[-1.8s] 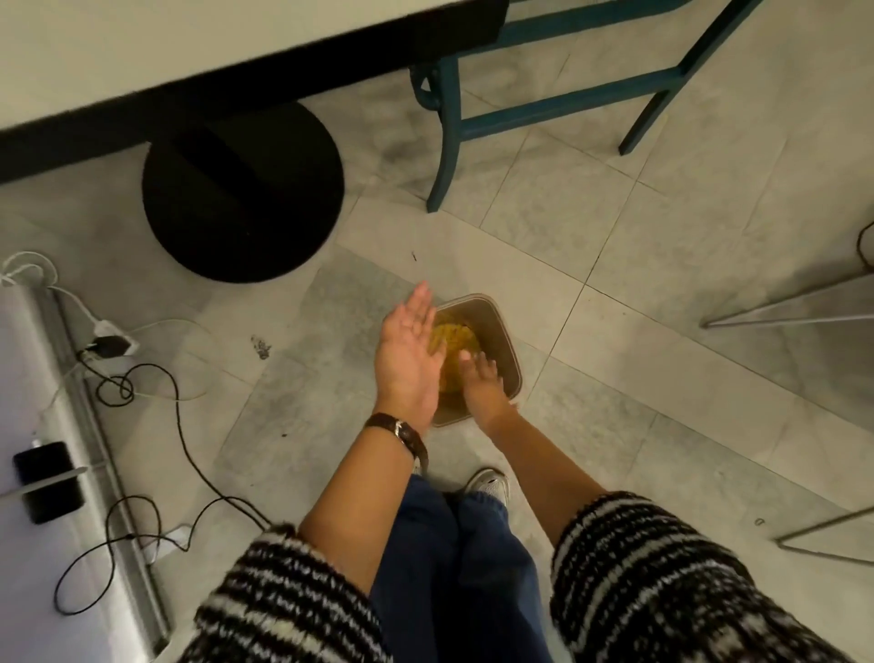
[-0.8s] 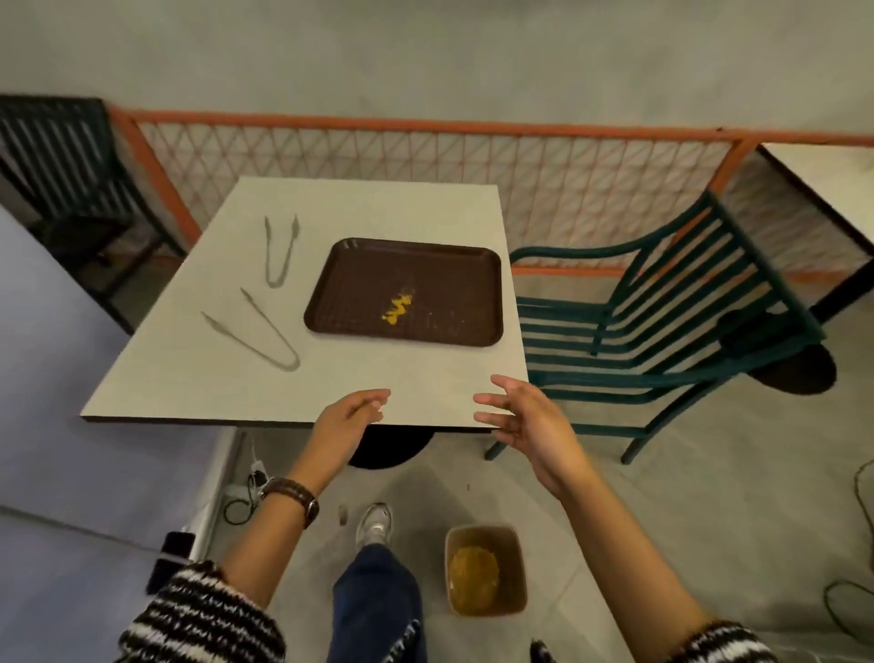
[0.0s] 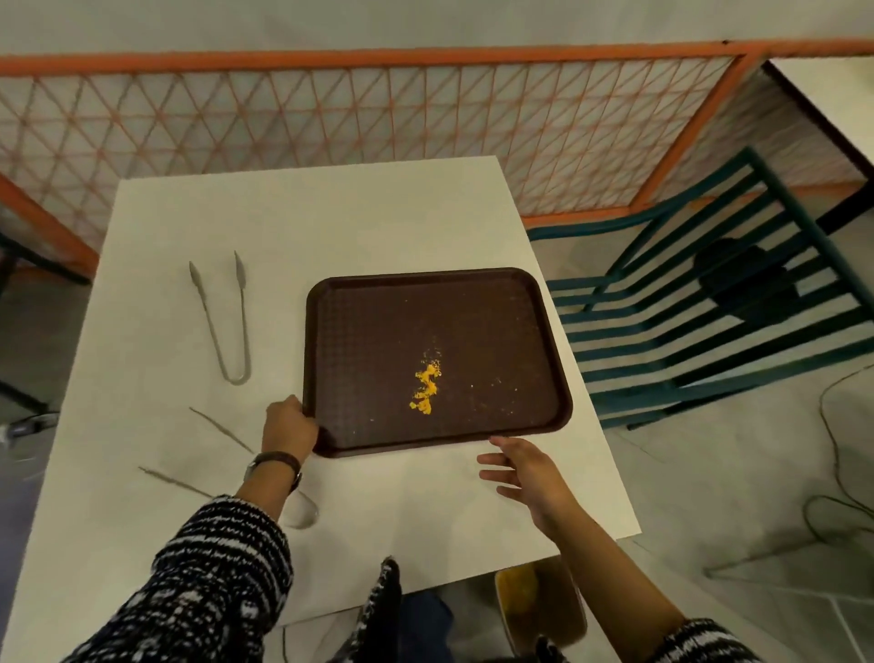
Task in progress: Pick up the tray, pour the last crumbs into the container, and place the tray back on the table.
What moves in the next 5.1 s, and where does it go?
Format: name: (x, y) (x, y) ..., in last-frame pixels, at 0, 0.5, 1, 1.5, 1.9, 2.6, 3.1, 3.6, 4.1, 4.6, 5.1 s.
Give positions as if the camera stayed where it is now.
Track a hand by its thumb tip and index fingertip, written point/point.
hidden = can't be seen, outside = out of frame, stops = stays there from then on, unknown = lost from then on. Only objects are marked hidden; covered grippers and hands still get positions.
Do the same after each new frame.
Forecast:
brown plastic tray: (433, 358) (460, 388) (532, 559) outside outside outside outside outside outside outside outside
left hand: (306, 423)/(312, 423) (372, 486)/(355, 453) outside outside outside outside outside outside outside outside outside/(543, 657)
right hand: (498, 435)/(487, 442) (571, 479)/(553, 480) outside outside outside outside outside outside outside outside outside

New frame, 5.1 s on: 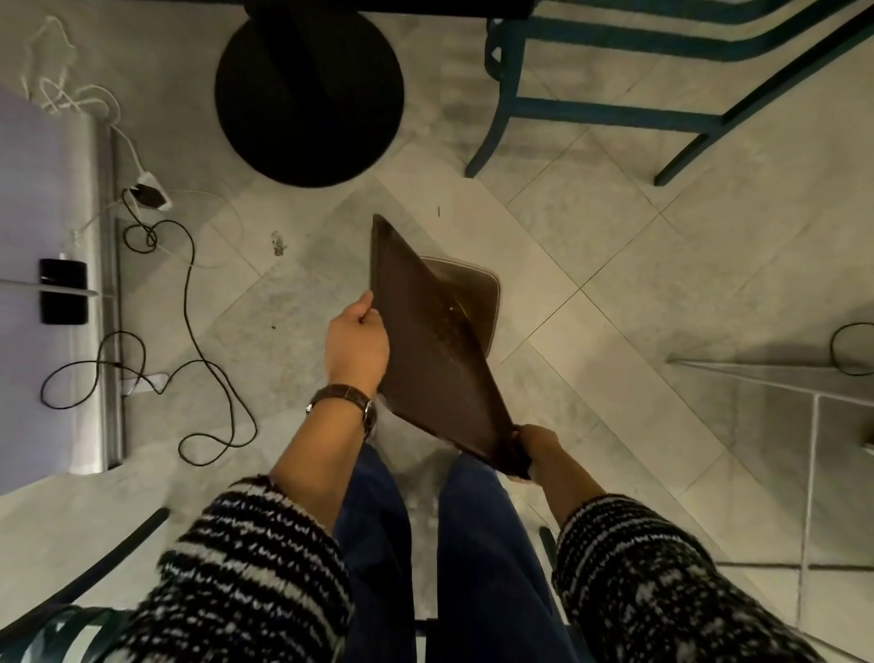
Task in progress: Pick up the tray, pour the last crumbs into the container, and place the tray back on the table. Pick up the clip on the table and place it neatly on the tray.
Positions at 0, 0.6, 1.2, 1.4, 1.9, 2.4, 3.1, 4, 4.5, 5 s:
brown plastic tray: (434, 355) (432, 381) hidden hidden outside outside outside outside outside outside
left hand: (371, 311)/(369, 293) (330, 356)/(327, 331) unknown
right hand: (508, 443)/(503, 444) (554, 447)/(541, 450) unknown

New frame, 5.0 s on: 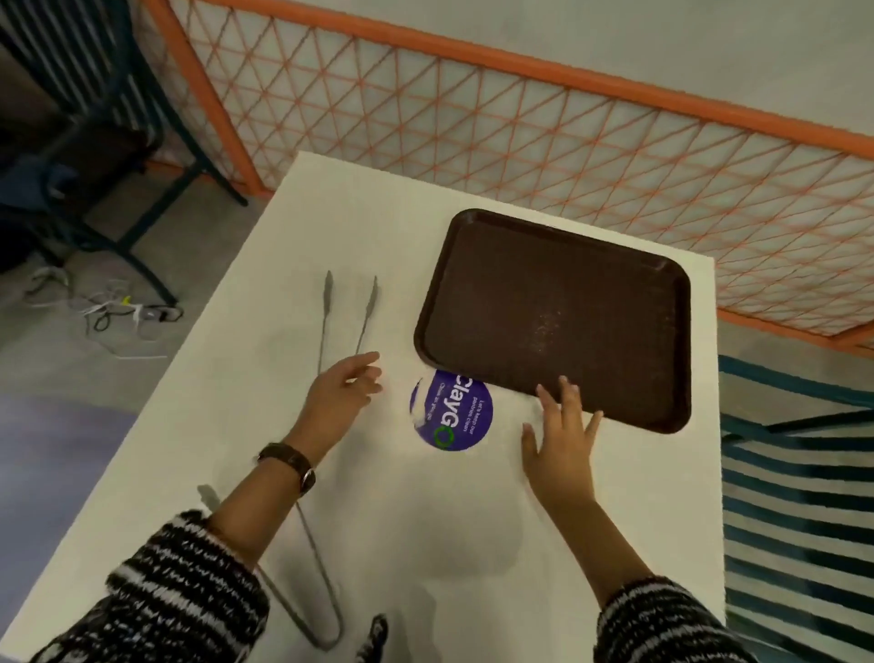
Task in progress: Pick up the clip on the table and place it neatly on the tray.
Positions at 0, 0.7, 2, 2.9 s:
metal tongs: (344, 335) (343, 337) (583, 324) (599, 326)
metal tongs: (280, 567) (245, 575) (358, 423) (448, 374)
left hand: (374, 372)/(378, 356) (299, 565)/(216, 560) (392, 451)/(328, 401) (469, 412)/(422, 351)
right hand: (525, 421)/(539, 386) (309, 395)/(351, 347) (577, 360)/(609, 342) (587, 370)/(624, 351)

